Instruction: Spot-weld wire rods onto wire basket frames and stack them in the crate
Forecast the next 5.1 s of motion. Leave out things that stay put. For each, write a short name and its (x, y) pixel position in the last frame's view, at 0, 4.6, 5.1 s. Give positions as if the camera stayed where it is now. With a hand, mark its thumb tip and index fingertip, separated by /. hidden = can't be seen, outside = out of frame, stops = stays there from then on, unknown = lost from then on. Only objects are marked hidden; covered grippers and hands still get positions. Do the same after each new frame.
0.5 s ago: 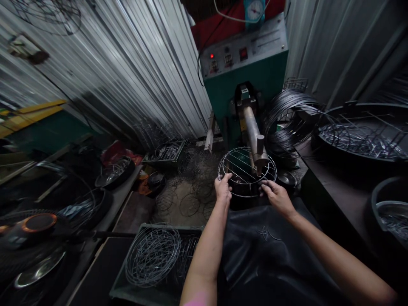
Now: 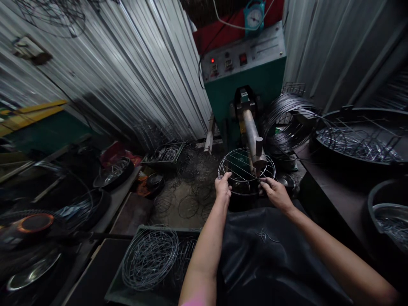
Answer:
left hand: (231, 172)/(224, 177) outside (213, 181)/(210, 179)

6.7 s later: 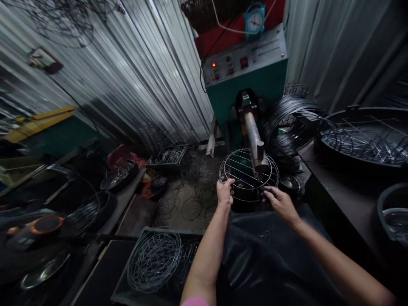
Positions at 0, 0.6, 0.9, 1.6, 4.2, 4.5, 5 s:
round wire basket frame: (249, 173) (248, 173) (249, 174) (248, 178) (242, 180) (243, 179) (246, 179)
left hand: (234, 178)/(225, 177) (233, 177)/(226, 178) (234, 176)/(229, 181) (226, 176)/(226, 183) (232, 181)/(229, 182) unknown
right hand: (263, 190)/(260, 189) (263, 187)/(260, 186) (263, 185)/(260, 186) (280, 203)/(278, 196) (310, 247)/(301, 242) (305, 250)/(297, 241) (304, 249)/(298, 241)

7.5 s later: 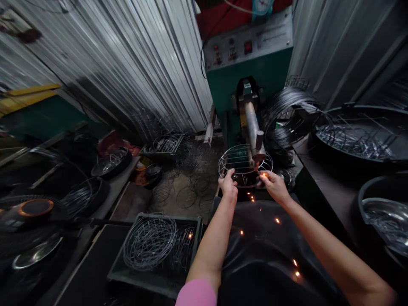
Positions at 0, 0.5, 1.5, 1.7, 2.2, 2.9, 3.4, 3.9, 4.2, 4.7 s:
right hand: (259, 173)/(257, 173) (271, 234)/(268, 236) (281, 241)/(284, 241) (279, 193)/(277, 192) (257, 177)/(256, 178) (257, 172)/(256, 174) (270, 228)/(270, 228) (277, 239)/(275, 241) (272, 197)/(270, 197) (257, 180)/(256, 181)

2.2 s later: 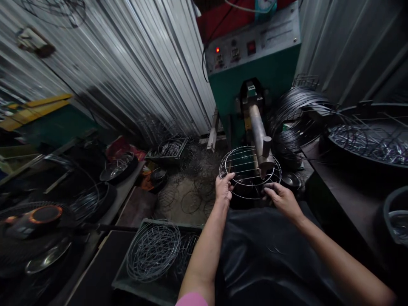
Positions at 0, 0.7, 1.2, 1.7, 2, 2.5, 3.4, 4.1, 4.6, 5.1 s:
left hand: (235, 173)/(225, 174) (236, 171)/(229, 176) (230, 163)/(228, 170) (228, 174)/(223, 178) (231, 177)/(224, 181) (235, 172)/(227, 175) (235, 170)/(229, 175) (234, 168)/(230, 175) (233, 175)/(227, 179) (231, 179)/(225, 181)
right hand: (264, 187)/(263, 188) (264, 182)/(263, 183) (279, 242)/(280, 243) (288, 256)/(286, 258) (282, 211)/(279, 210) (264, 191)/(263, 192) (265, 183)/(264, 183) (283, 257)/(279, 257) (286, 246)/(283, 246) (289, 240)/(285, 240)

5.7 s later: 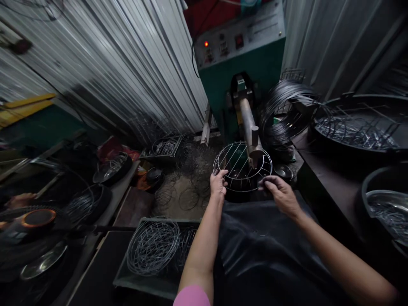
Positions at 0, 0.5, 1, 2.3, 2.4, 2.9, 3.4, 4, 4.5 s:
round wire basket frame: (243, 167) (242, 165) (246, 164) (249, 173) (250, 173) (256, 187) (255, 191) (254, 219) hidden
right hand: (266, 182)/(264, 182) (256, 179)/(255, 180) (259, 176)/(257, 177) (288, 210)/(286, 206) (288, 209)/(285, 205) (290, 204)/(288, 202) (300, 210)/(296, 207) (297, 233)/(292, 220) (290, 213)/(287, 202)

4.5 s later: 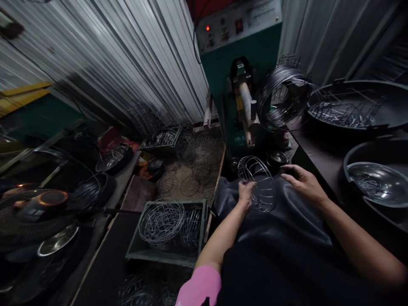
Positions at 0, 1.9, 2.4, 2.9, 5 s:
slim metal hand tool: hidden hidden (296, 197) (273, 192) hidden

